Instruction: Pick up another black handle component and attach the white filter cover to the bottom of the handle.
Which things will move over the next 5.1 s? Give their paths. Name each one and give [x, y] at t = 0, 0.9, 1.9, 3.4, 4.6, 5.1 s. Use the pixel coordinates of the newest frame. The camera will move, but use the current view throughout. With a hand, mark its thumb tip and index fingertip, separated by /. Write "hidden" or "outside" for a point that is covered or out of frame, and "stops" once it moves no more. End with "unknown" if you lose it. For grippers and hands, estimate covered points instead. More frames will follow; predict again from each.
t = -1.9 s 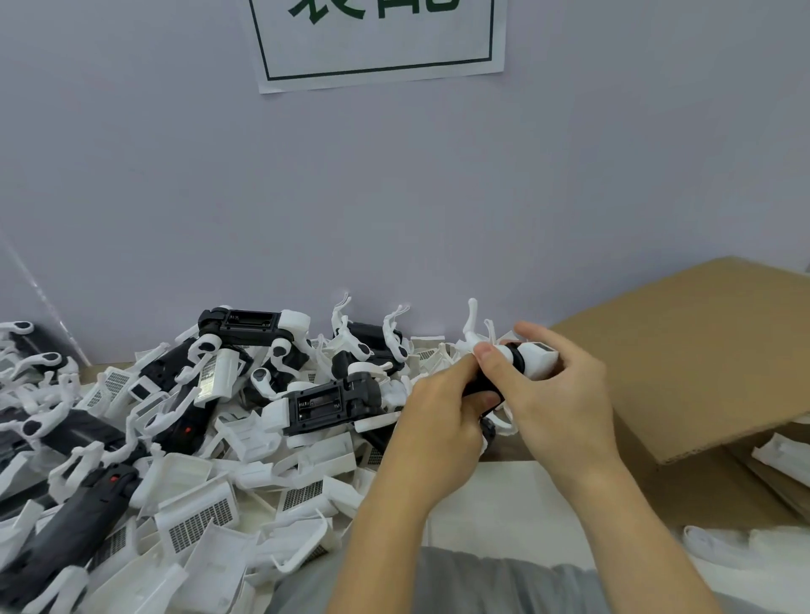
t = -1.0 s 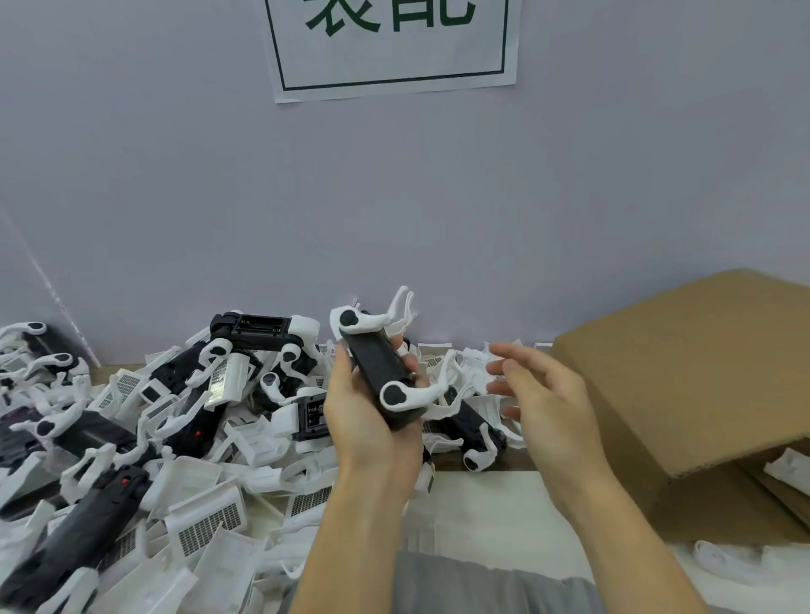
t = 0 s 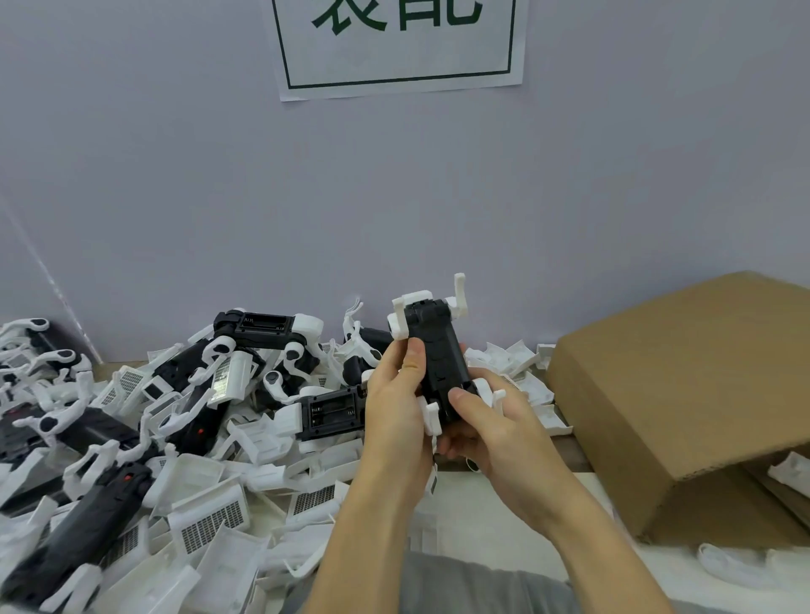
black handle with white legs: [439, 360] [441, 361] [446, 361] [445, 363] [448, 354] [503, 364]
left hand: [418, 340]/[443, 341] [420, 343]/[446, 343] [424, 344]/[447, 346] [418, 344]/[446, 339] [491, 348]/[444, 346] [503, 353]/[506, 354]
right hand: [448, 392]/[428, 379] [450, 404]/[431, 385] [452, 410]/[434, 389] [450, 418]/[432, 387] [490, 351]/[464, 380] [518, 351]/[488, 365]

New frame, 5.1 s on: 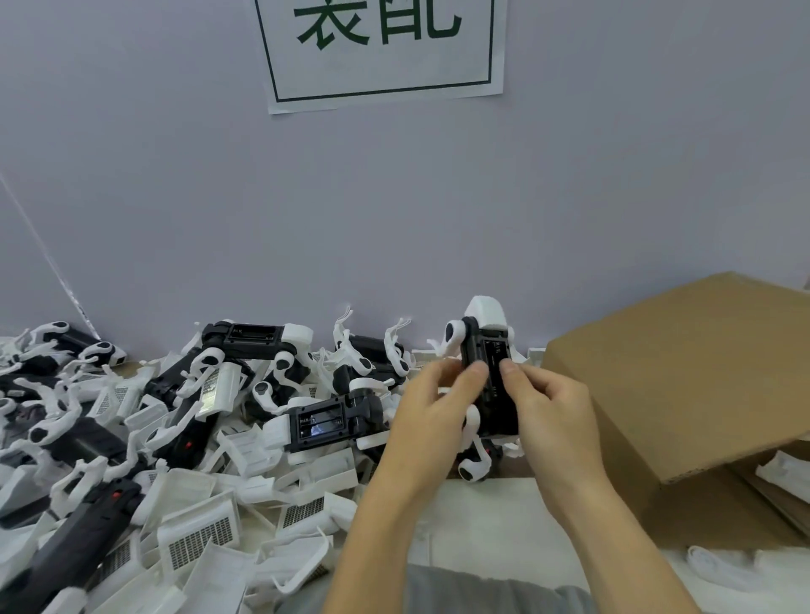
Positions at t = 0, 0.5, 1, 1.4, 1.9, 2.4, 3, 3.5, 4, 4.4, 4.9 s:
black handle with white legs: [489, 371] [443, 377] [448, 382] [451, 384] [461, 385] [469, 390] [465, 383] [461, 387] [472, 393] stops
white filter cover: [531, 424] [531, 424] [526, 419] [534, 381] [476, 366] [499, 380] [473, 372] [466, 380] [470, 387] [470, 383] [469, 379]
left hand: [488, 361]/[492, 361] [429, 352]/[460, 356] [436, 355]/[464, 362] [439, 357]/[466, 364] [453, 361]/[477, 358] [447, 379]/[482, 377] [440, 366]/[490, 362] [438, 358]/[485, 363] [461, 349]/[502, 363] [459, 341]/[507, 372] [455, 344]/[497, 359]
right hand: [504, 358]/[474, 372] [553, 422]/[523, 406] [538, 464]/[520, 465] [528, 365]/[540, 355] [502, 351]/[491, 335] [488, 383]/[491, 354] [449, 372]/[458, 362] [438, 381]/[452, 366] [472, 343]/[437, 380] [474, 340]/[443, 378] [476, 349]/[443, 373]

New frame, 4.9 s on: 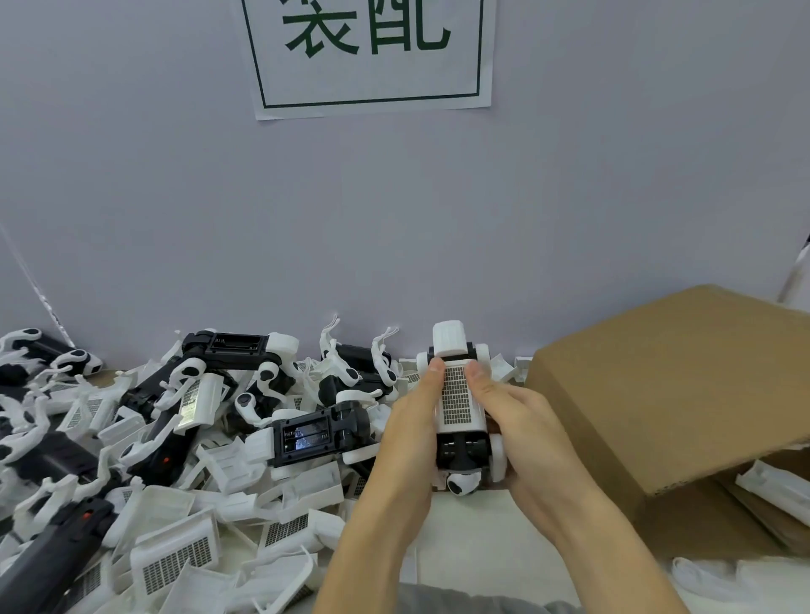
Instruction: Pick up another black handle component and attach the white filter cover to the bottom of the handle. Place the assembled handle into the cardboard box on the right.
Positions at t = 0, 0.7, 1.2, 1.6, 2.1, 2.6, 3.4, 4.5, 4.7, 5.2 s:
black handle with white legs: [457, 403] [468, 403] [464, 394] [441, 363] [481, 380] [480, 382] [483, 375] [726, 260] hidden hidden
white filter cover: [458, 396] [467, 394] [459, 377] [442, 351] [495, 360] [501, 362] hidden hidden hidden hidden
black handle with white legs: [316, 434] [316, 434] [316, 434] [316, 434] [316, 434] [316, 434] [316, 434] [316, 434] [316, 434] [310, 405]
left hand: [443, 356]/[485, 372] [463, 382]/[497, 396] [472, 392]/[488, 383] [414, 352]/[463, 350] [409, 334]/[418, 294] [439, 370]/[444, 346] [441, 356]/[455, 336] [396, 373]/[435, 377] [421, 379]/[455, 388] [366, 416]/[357, 365]
right hand: [465, 362]/[431, 386] [477, 377]/[444, 388] [482, 385]/[470, 382] [439, 400]/[454, 348] [537, 369]/[493, 389] [531, 363]/[487, 370] [524, 360]/[465, 378] [715, 266]/[691, 255] [771, 236]/[718, 271] [508, 449]/[480, 437]

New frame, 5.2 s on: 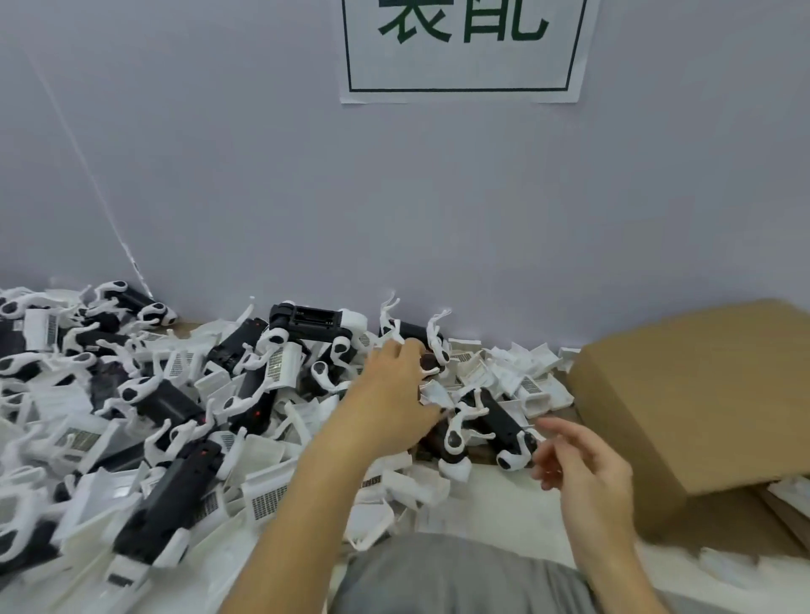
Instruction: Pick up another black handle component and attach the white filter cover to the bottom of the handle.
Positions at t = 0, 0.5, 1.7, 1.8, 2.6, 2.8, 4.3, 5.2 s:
black handle with white legs: [395, 386] [397, 369] [521, 363] [501, 370] [502, 373] [500, 368] [451, 366] [486, 371]
left hand: [436, 398]/[427, 351] [400, 385]/[395, 351] [506, 356]/[513, 388] [494, 357]/[509, 379] [495, 369]/[508, 362] [505, 372]/[511, 359] [472, 348]/[460, 362] [473, 357]/[500, 367]
right hand: [558, 439]/[535, 426] [561, 454]/[538, 437] [517, 423]/[532, 378] [484, 422]/[516, 379] [473, 423]/[485, 369] [501, 415]/[522, 354] [505, 404]/[497, 411] [488, 409]/[475, 380]

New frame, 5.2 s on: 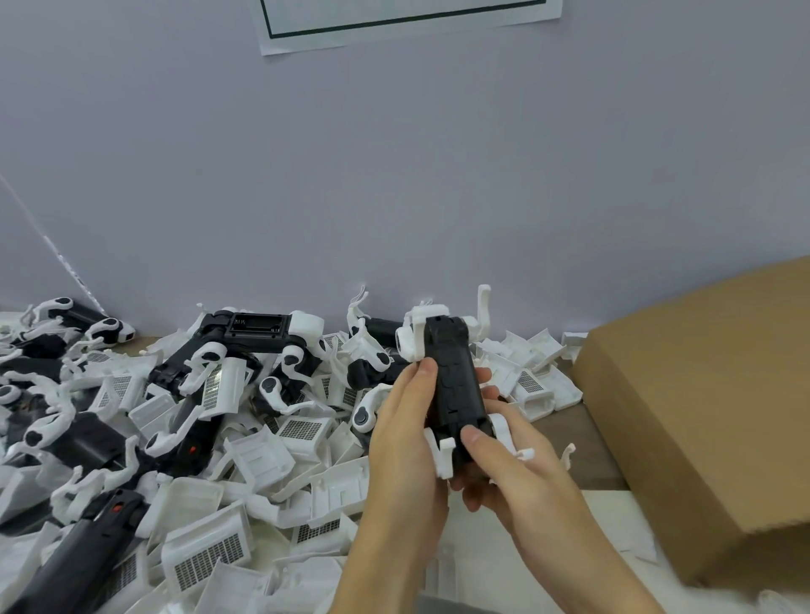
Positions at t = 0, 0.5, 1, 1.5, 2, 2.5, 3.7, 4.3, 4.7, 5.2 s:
black handle with white legs: [453, 386] [453, 391] [455, 390] [457, 391] [455, 391] [460, 393] [420, 387] [434, 376] [453, 385] [449, 385]
left hand: [438, 366]/[481, 372] [438, 370]/[472, 378] [443, 369]/[468, 373] [445, 371]/[472, 377] [448, 375]/[473, 375] [458, 365]/[470, 376] [443, 364]/[439, 360] [465, 357]/[443, 351] [477, 380]/[477, 380] [469, 375]/[470, 371]
right hand: [463, 434]/[445, 396] [458, 461]/[442, 398] [459, 450]/[445, 392] [457, 460]/[447, 394] [465, 453]/[447, 401] [463, 456]/[447, 394] [515, 430]/[489, 389] [494, 402]/[470, 400] [545, 435]/[518, 429] [523, 442]/[495, 465]

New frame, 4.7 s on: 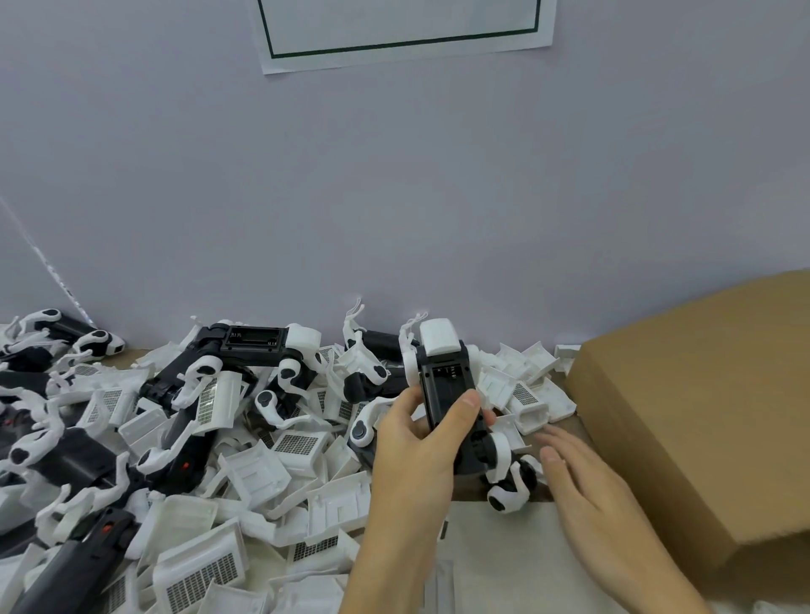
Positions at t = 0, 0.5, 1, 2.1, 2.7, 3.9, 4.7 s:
black handle with white legs: [452, 399] [447, 399] [446, 397] [448, 398] [454, 397] [505, 414] [506, 417]
white filter cover: hidden hidden [540, 442] [555, 469] [557, 423] [509, 413] [508, 417]
black handle with white legs: [510, 481] [508, 502] stops
left hand: [475, 394]/[475, 393] [468, 389]/[468, 385] [467, 389]/[467, 385] [468, 389]/[468, 385] [458, 377]/[476, 378] [501, 392]/[531, 378] [516, 395]/[533, 390]
right hand: [541, 447]/[515, 442] [520, 455]/[492, 479] [518, 470]/[513, 485] [553, 474]/[533, 464] [532, 441]/[585, 373] [494, 408]/[516, 376] [535, 385]/[535, 384]

